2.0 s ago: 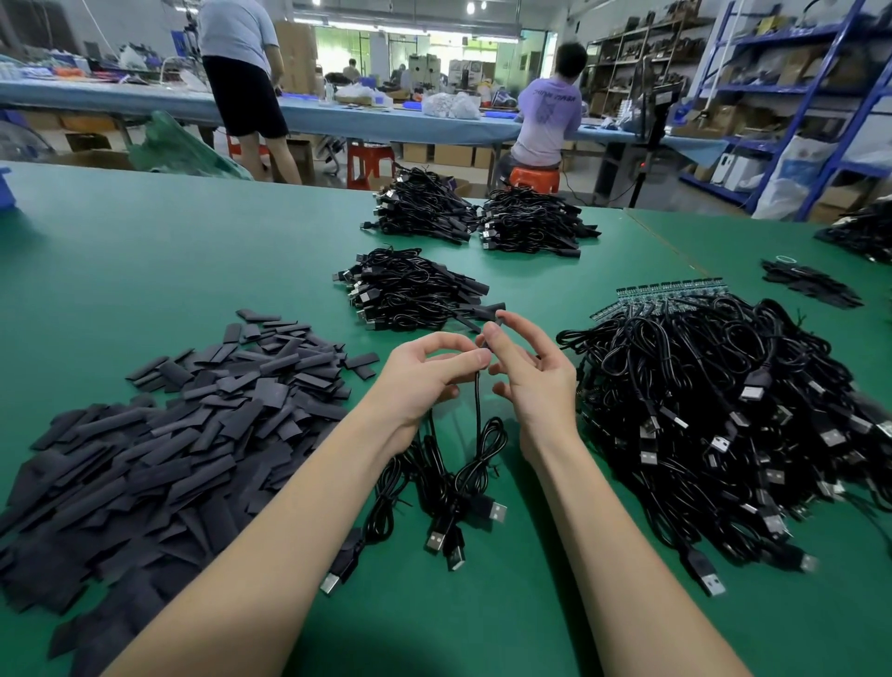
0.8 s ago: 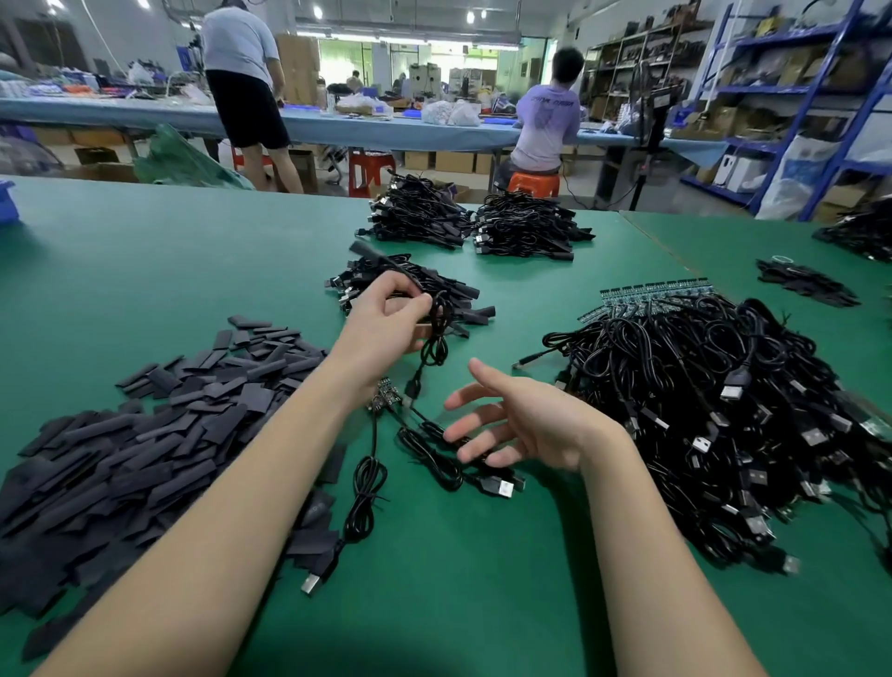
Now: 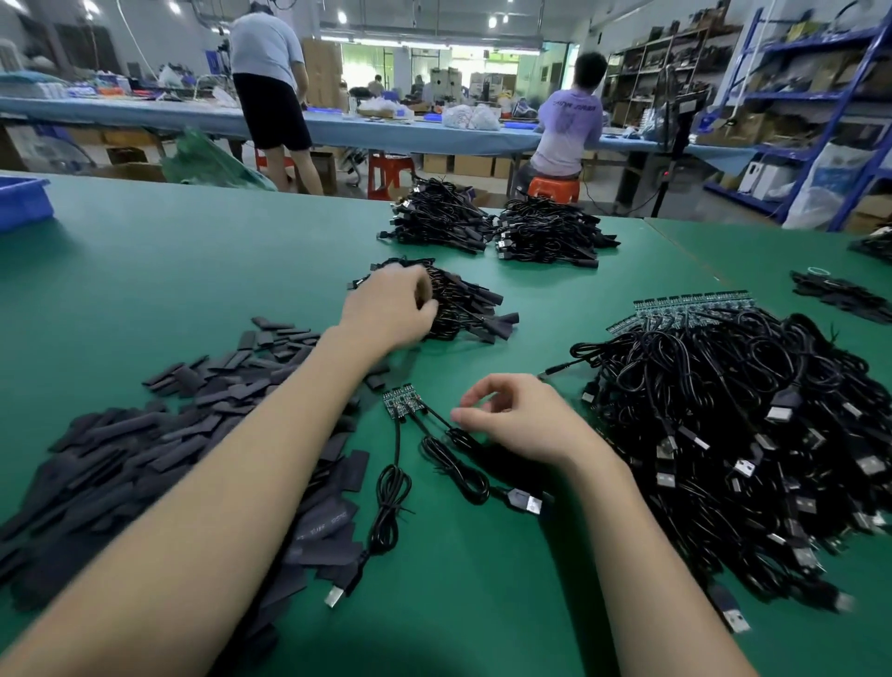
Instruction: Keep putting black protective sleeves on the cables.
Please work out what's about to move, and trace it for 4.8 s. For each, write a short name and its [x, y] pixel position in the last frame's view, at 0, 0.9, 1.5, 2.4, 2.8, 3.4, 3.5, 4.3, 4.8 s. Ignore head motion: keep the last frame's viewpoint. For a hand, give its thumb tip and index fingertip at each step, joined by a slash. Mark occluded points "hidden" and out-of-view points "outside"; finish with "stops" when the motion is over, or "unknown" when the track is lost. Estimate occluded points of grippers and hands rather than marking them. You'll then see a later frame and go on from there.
coiled black USB cable: [478, 451] [507, 505] [508, 505] [511, 475] [507, 473] [502, 470] [501, 472] [503, 480] [492, 480]
coiled black USB cable: [456, 470] [462, 512] [457, 519] [452, 503] stops
coiled black USB cable: [387, 508] [402, 519] [401, 529] [410, 517] stops
flat black protective sleeve: hidden hidden hidden hidden hidden [386, 314] [454, 290] [510, 328] [491, 343]
left hand: [434, 300]/[429, 299] [462, 360]/[465, 368] [475, 365]/[477, 369] [452, 377]/[467, 370] unknown
right hand: [450, 409]/[463, 409] [469, 355]/[469, 373] [476, 365]/[475, 372] [368, 325]/[381, 335] [321, 365]/[315, 354] [388, 301]/[393, 300] [449, 297]/[455, 295] [507, 331]/[500, 327] [487, 346]/[477, 343]

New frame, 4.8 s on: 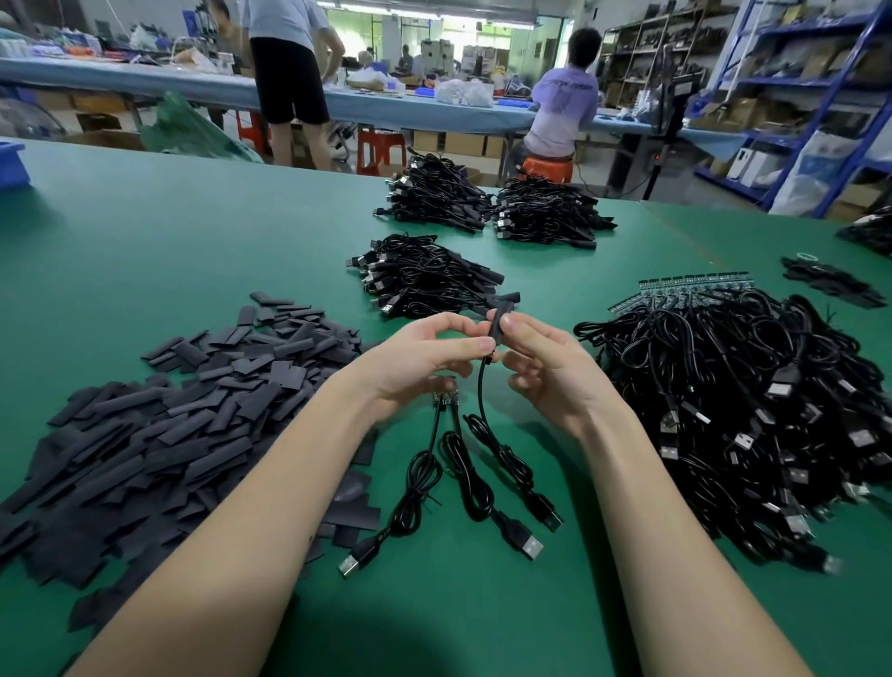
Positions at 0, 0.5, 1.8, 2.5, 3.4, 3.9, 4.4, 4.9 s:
coiled black USB cable: [502, 454] [496, 432] [486, 421] [491, 423] [487, 422] stops
flat black protective sleeve: [500, 320] [521, 316] [511, 319] [509, 320] [513, 322] [520, 326] [509, 318] [509, 315]
right hand: [497, 323]/[486, 320] [519, 313]/[511, 316] [510, 314]/[508, 317] [513, 311]/[521, 300] [512, 317]/[515, 308] [507, 329]/[503, 330] [506, 316]/[520, 293] [500, 318]/[515, 298]

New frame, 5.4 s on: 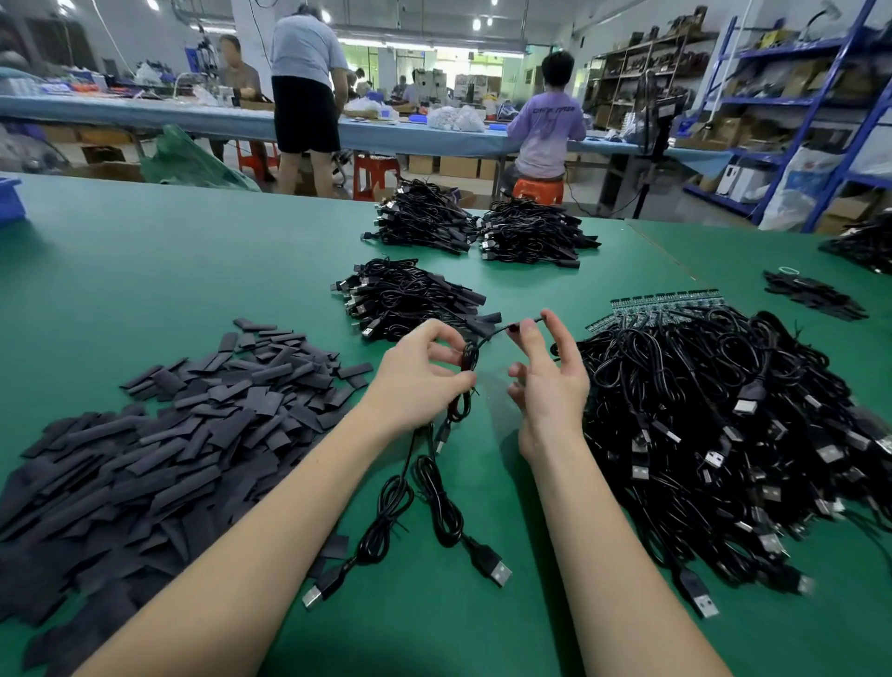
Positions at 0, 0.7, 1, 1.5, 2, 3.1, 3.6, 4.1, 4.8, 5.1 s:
coiled black USB cable: [438, 500] [438, 500] [438, 500] [441, 494] [439, 494] [460, 474] [448, 468] [436, 461] [414, 470] [403, 482]
coiled black USB cable: [386, 519] [386, 519] [386, 519] [394, 504] [395, 503] [406, 505] [404, 504] [402, 504] [398, 506] [395, 512]
flat black protective sleeve: hidden hidden hidden hidden hidden hidden hidden [441, 282] [481, 328] [472, 340]
left hand: [476, 377]/[466, 350] [425, 303]/[426, 279] [407, 358]/[416, 362] [438, 358]/[436, 362] [447, 351]/[453, 361] [476, 387]/[475, 377] unknown
right hand: [523, 318]/[541, 309] [485, 345]/[479, 346] [445, 378]/[445, 388] [441, 355]/[445, 367] [447, 351]/[446, 361] [403, 309]/[409, 307] [344, 395]/[317, 398] [436, 287]/[439, 278] [484, 330]/[476, 325] [473, 342]/[463, 336]

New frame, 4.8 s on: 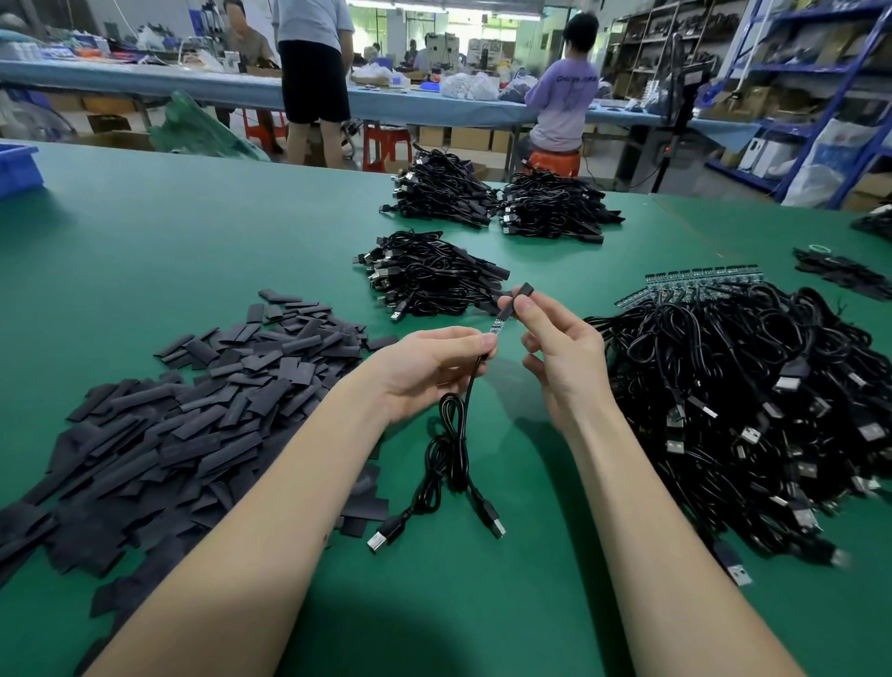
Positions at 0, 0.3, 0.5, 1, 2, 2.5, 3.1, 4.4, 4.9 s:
coiled black USB cable: [454, 440] [446, 450] [448, 444] [459, 417] [465, 406] [463, 399] [484, 351] hidden hidden
coiled black USB cable: [432, 475] [430, 480] [431, 478] [434, 473] [434, 473] [434, 473] [434, 473] [442, 458] [443, 456]
flat black protective sleeve: [514, 302] [508, 313] [507, 312] [520, 316] [514, 310] [514, 310] [566, 298] hidden hidden
left hand: [497, 346]/[494, 347] [489, 353]/[472, 344] [491, 349]/[473, 342] [495, 350]/[485, 337] [502, 339]/[495, 335] [502, 331]/[492, 330] [509, 362]/[482, 332] [489, 361]/[488, 359] unknown
right hand: [518, 303]/[509, 298] [509, 315]/[498, 308] [509, 314]/[496, 305] [521, 315]/[514, 311] [511, 311]/[519, 293] [507, 311]/[520, 295] [559, 295]/[574, 280] [496, 341]/[497, 341] [390, 320]/[365, 325]

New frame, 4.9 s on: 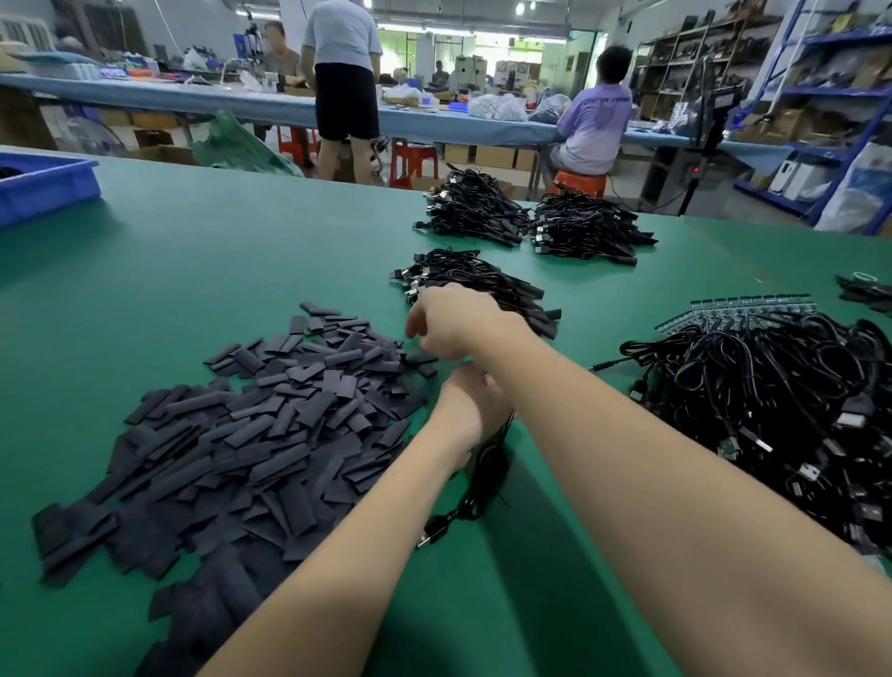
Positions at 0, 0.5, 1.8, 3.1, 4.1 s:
coiled black USB cable: [483, 476] [484, 475] [479, 472] [470, 496] [460, 508]
flat black protective sleeve: hidden [447, 349] [537, 367] [572, 351] [573, 372]
right hand: [431, 337]/[406, 340] [436, 342]/[444, 331] [544, 372]/[534, 348] [562, 356]/[547, 343] [561, 385]/[548, 364]

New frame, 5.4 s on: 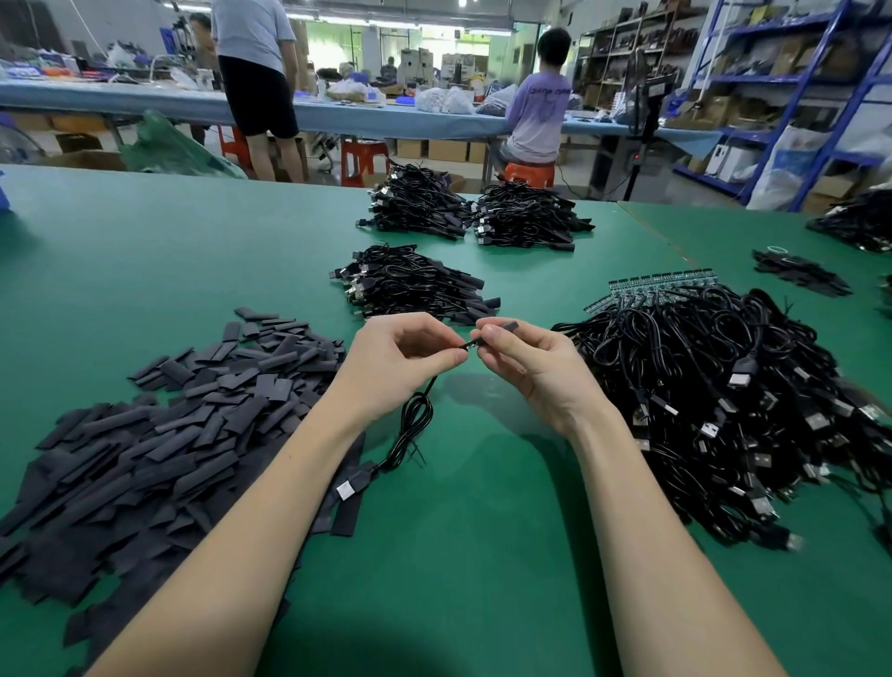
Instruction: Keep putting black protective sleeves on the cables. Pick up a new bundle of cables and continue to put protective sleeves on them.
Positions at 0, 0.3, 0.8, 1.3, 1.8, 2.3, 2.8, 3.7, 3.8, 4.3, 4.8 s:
coiled black USB cable: [410, 429] [411, 428] [433, 429] [433, 432] [432, 434] [422, 330] hidden hidden hidden hidden hidden
flat black protective sleeve: [498, 332] [488, 336] [477, 316] [480, 318] [476, 318] [526, 306] hidden hidden hidden hidden hidden
bundle of black USB cables joined by a circuit board strip: [670, 348] [670, 348] [670, 348] [670, 348] [670, 348] [670, 348] [670, 348] [670, 348] [667, 354] [681, 351] [683, 301]
left hand: [463, 358]/[462, 348] [470, 356]/[464, 345] [464, 342]/[467, 350] [467, 346]/[471, 352] [471, 345]/[474, 350] [436, 340]/[428, 323] [408, 261]/[418, 258] [610, 281]/[603, 283] [632, 274]/[620, 287] [647, 258]/[639, 291] [597, 205]/[599, 230]
right hand: [487, 335]/[479, 327] [475, 337]/[463, 334] [473, 318]/[479, 297] [476, 316]/[478, 298] [475, 316]/[477, 297] [510, 315]/[525, 312] [488, 336]/[487, 330] [636, 296]/[630, 305] [658, 299]/[652, 307] [661, 301]/[650, 308] [664, 273]/[655, 280]

